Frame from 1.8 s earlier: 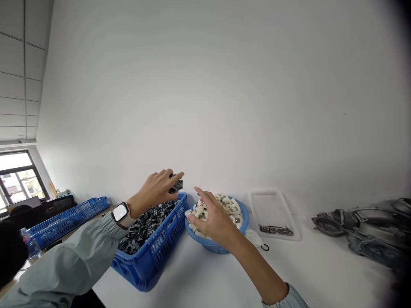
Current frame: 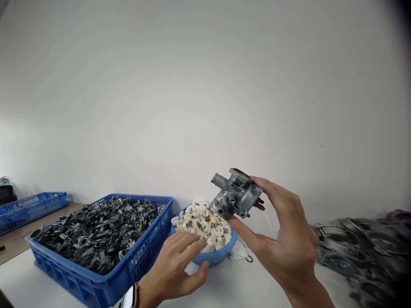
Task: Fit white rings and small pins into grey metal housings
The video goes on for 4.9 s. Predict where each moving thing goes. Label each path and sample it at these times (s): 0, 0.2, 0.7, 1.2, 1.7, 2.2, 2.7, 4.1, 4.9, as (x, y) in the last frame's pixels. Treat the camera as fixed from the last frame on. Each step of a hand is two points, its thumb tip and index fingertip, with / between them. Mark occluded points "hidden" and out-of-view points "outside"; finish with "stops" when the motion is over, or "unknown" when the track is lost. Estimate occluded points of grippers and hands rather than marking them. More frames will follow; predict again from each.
grey metal housing: (237, 194) (231, 214) outside outside outside outside outside outside outside
white plastic ring: hidden hidden hidden hidden hidden hidden (210, 222) outside outside
left hand: (201, 257)/(208, 246) (207, 272)/(210, 271) (212, 305)/outside (214, 305)/outside outside outside outside outside outside
right hand: (235, 204)/(253, 180) (234, 220)/(233, 195) outside outside outside/(237, 296) (216, 229)/(218, 230) (212, 224)/(213, 224) (244, 305)/outside (257, 240)/(257, 237)

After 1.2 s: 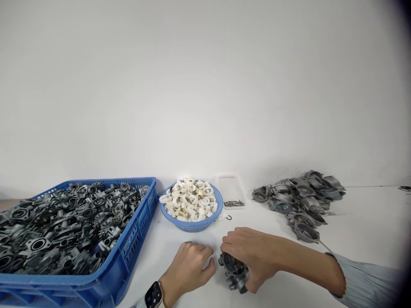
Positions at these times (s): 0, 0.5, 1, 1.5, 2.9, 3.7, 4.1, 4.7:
white plastic ring: hidden hidden hidden (198, 195) (232, 265) (228, 269) stops
left hand: (208, 259)/(208, 265) (225, 285)/(215, 272) (229, 291)/(215, 279) (228, 293)/(215, 279) (232, 292)/(233, 259) (232, 300)/(223, 264) (235, 301)/(224, 262) (231, 301)/(225, 264)
right hand: (251, 290)/(239, 262) (252, 284)/(226, 247) (205, 200)/(206, 201) (200, 197)/(201, 197) (235, 252)/(224, 264) (233, 203)/(232, 201) unknown

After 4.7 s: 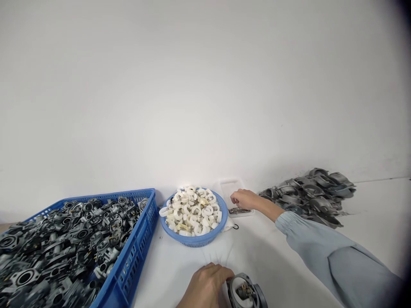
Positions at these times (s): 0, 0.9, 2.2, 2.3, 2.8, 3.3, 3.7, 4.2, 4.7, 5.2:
small metal pin: (237, 205) (255, 276) (247, 277) (248, 277) (248, 277) (248, 278) hidden hidden hidden hidden
left hand: outside/(236, 283) (243, 305)/(242, 281) (254, 298)/(246, 281) (257, 301)/(246, 280) (258, 298)/(247, 279) (258, 299)/(247, 279) (257, 298)/(247, 280) outside/(247, 280) (258, 304)/(246, 280) (250, 301)/(246, 277)
right hand: (232, 207)/(235, 204) (250, 267)/(241, 257) (242, 266)/(236, 258) (243, 266)/(236, 259) (243, 267)/(237, 260) (243, 267)/(237, 261) (253, 275)/(241, 278) (262, 301)/(240, 280) (259, 302)/(233, 275) (262, 300)/(236, 279)

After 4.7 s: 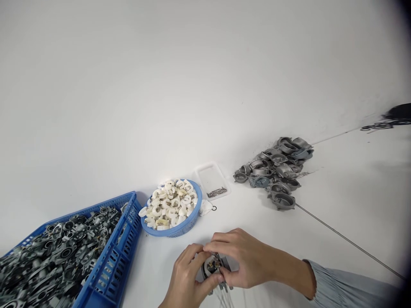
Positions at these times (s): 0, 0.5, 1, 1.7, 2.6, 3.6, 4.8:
right hand: (227, 271)/(205, 254) (227, 270)/(206, 258) (228, 271)/(205, 258) (230, 273)/(206, 261) stops

